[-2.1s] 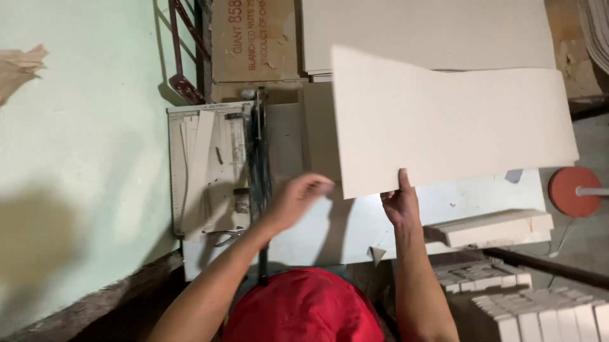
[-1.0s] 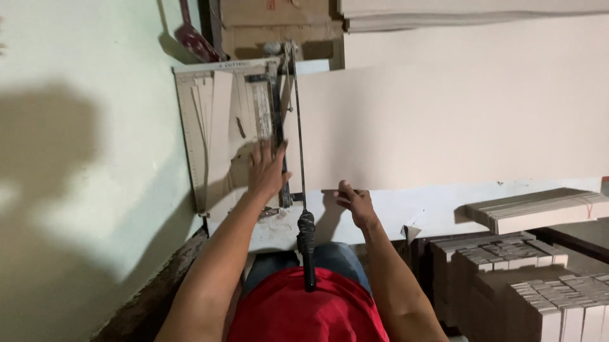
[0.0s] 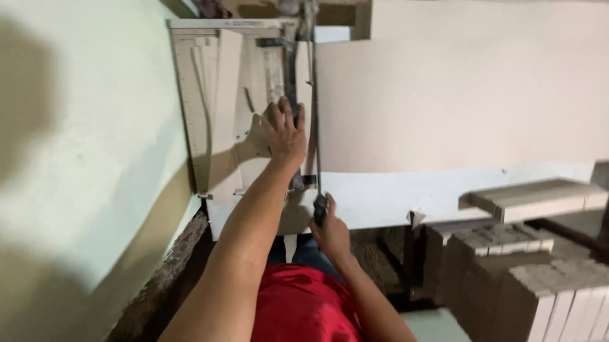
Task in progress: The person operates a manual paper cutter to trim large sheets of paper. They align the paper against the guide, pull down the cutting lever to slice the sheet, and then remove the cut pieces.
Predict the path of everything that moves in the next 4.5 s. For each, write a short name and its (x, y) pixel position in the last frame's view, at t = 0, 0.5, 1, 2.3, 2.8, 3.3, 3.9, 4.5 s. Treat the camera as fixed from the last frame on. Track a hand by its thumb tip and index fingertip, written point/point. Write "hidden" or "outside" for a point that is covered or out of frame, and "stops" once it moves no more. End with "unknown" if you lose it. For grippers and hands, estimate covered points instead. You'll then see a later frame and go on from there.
large beige paper sheet: (466, 105) (466, 105) (466, 119) (465, 102) (465, 102) (486, 109) (475, 130) (459, 118)
cutter lever with black handle: (321, 205) (328, 220) stops
beige paper strip: (304, 100) (262, 119) (246, 105) stops
beige paper strip: hidden hidden hidden (304, 117) (230, 106) (224, 110) stops
left hand: (298, 145)/(302, 107) (284, 171)/(276, 181) (287, 154)/(293, 133) (314, 178)/(308, 188) (239, 171)/(237, 174) (239, 141)/(209, 109) (293, 146)/(284, 114) (296, 155)/(290, 120)
right hand: (314, 222)/(329, 195) (369, 183)/(364, 189) (369, 176)/(373, 184) (340, 162)/(334, 154) (305, 165)/(307, 148) (394, 161)/(397, 170) (379, 185)/(379, 190) (360, 176)/(357, 184)

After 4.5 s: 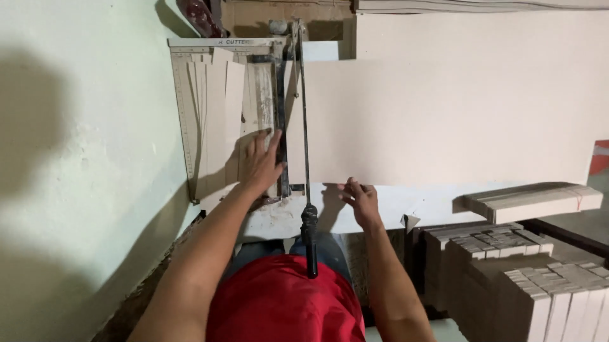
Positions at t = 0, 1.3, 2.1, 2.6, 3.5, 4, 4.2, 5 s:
beige paper strip: hidden (289, 129) (233, 131) (233, 131) (204, 131) (267, 145) (280, 146) (297, 158)
left hand: (285, 160)/(278, 128) (300, 177)/(292, 183) (241, 73)/(235, 70) (234, 71)/(234, 67) (204, 53)/(206, 49) (240, 71)/(243, 63) (226, 94)/(213, 80) (214, 142)/(194, 134)
right hand: (350, 180)/(347, 188) (308, 228)/(315, 201) (350, 206)/(356, 202) (348, 206)/(350, 199) (341, 210)/(344, 203) (267, 182)/(291, 153) (269, 165)/(275, 158) (295, 163)/(293, 158)

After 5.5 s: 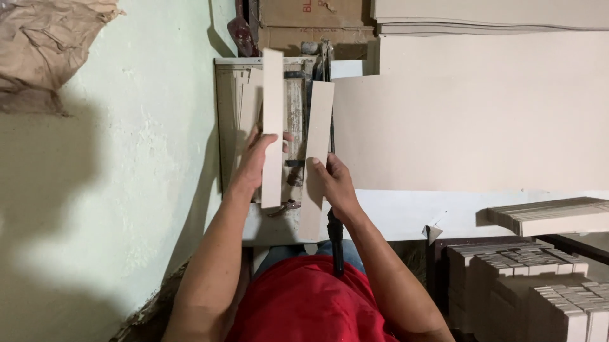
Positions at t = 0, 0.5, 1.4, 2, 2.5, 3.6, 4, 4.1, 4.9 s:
large beige paper sheet: (472, 133) (472, 133) (472, 133) (473, 138) (454, 134) (464, 132) (464, 132) (464, 132) (445, 133)
cutter lever with black handle: (335, 221) (335, 221) (335, 221) (335, 221) (335, 221) (330, 209) (334, 221) stops
beige paper strip: (316, 160) (319, 155) (249, 133) (249, 129) stops
beige paper strip: (272, 128) (296, 129) hidden hidden hidden hidden hidden hidden hidden
beige paper strip: hidden hidden hidden hidden hidden (321, 123) (321, 135) (280, 136) hidden
left hand: (277, 133)/(275, 130) (292, 139)/(291, 132) (248, 135)/(239, 129) (263, 146)/(232, 129) (320, 167)/(315, 133) (314, 170)/(315, 131) (322, 179)/(320, 178) (300, 185)/(297, 188) (317, 175)/(314, 140)
right hand: (317, 161)/(313, 161) (318, 157)/(314, 156) (375, 172)/(374, 170) (414, 184)/(413, 190) (390, 183)/(389, 187) (325, 228)/(335, 202) (359, 202)/(373, 193) (386, 182)/(398, 192) (368, 182)/(364, 190)

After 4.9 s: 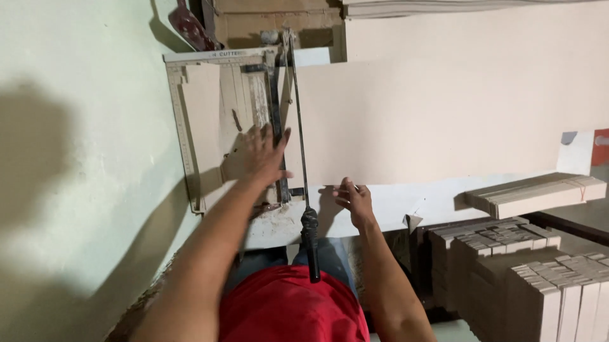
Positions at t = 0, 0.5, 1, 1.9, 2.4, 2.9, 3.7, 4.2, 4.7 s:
cutter lever with black handle: (309, 223) (306, 213) (310, 223) (310, 223) (307, 209) (309, 225) (309, 225) (306, 208) (308, 226)
beige paper strip: hidden (288, 119) (287, 128) (226, 142) (226, 142) (226, 142) hidden hidden hidden
beige paper strip: hidden hidden hidden hidden (290, 123) (268, 135) (226, 134) stops
beige paper strip: hidden hidden hidden hidden hidden hidden hidden (291, 119) (280, 133)
left hand: (290, 174)/(284, 137) (290, 173)/(286, 131) (278, 148)/(273, 160) (294, 174)/(286, 132) (290, 173)/(285, 131) (284, 188)/(279, 190) (291, 173)/(285, 132) (289, 173)/(287, 130) (270, 166)/(275, 164)
right hand: (346, 177)/(342, 185) (304, 235)/(313, 203) (328, 213)/(329, 199) (340, 180)/(336, 192) (304, 228)/(314, 201) (361, 179)/(372, 185) (339, 179)/(334, 191) (309, 224)/(313, 197) (359, 185)/(368, 188)

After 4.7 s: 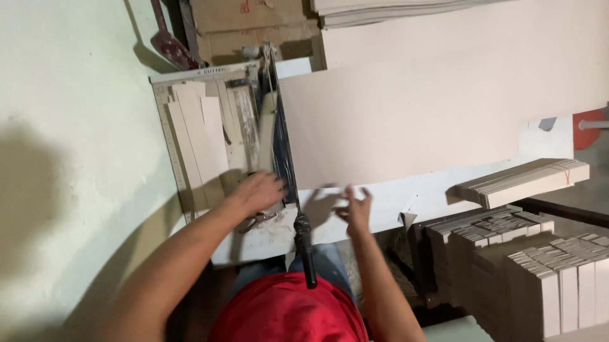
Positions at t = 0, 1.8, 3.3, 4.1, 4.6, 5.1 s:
large beige paper sheet: (403, 122) (403, 122) (392, 136) (380, 118) stops
beige paper strip: (267, 141) (219, 153) hidden hidden hidden hidden
beige paper strip: hidden (280, 134) (219, 151) (216, 146) stops
left hand: (261, 173)/(265, 171) (276, 159)/(284, 162) (224, 160)/(185, 132) (279, 176)/(270, 135) (278, 174)/(272, 133) (275, 172)/(286, 175)
right hand: (349, 184)/(359, 186) (297, 237)/(309, 211) (354, 191)/(355, 198) (281, 243)/(301, 203) (299, 232)/(305, 203) (308, 226)/(319, 199)

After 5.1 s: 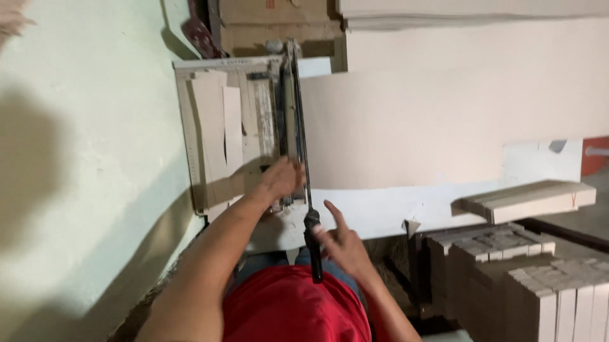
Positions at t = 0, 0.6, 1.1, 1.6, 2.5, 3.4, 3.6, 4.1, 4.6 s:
large beige paper sheet: (402, 129) (405, 143) (386, 130) (385, 127) (398, 130) (379, 129) (378, 127) (387, 124) (387, 124)
cutter lever with black handle: (312, 224) (308, 225) (308, 225) (308, 225) (310, 224) (309, 225) (309, 225) (305, 211) (312, 220)
beige paper strip: (291, 131) (233, 146) (233, 146) (233, 139) (233, 139) hidden hidden hidden hidden
beige paper strip: hidden hidden hidden hidden (292, 134) (233, 136) stops
left hand: (290, 169)/(301, 174) (222, 181)/(228, 178) (227, 151)/(203, 124) (293, 175)/(285, 138) (308, 182)/(300, 178) (260, 177)/(263, 161) (294, 175)/(289, 136) (292, 175)/(288, 134) (297, 191)/(295, 191)
right hand: (319, 225)/(330, 200) (375, 191)/(374, 197) (350, 184)/(348, 186) (346, 182)/(342, 193) (318, 226)/(324, 208) (346, 182)/(344, 186) (344, 179)/(340, 188) (306, 230)/(313, 202) (320, 224)/(326, 205)

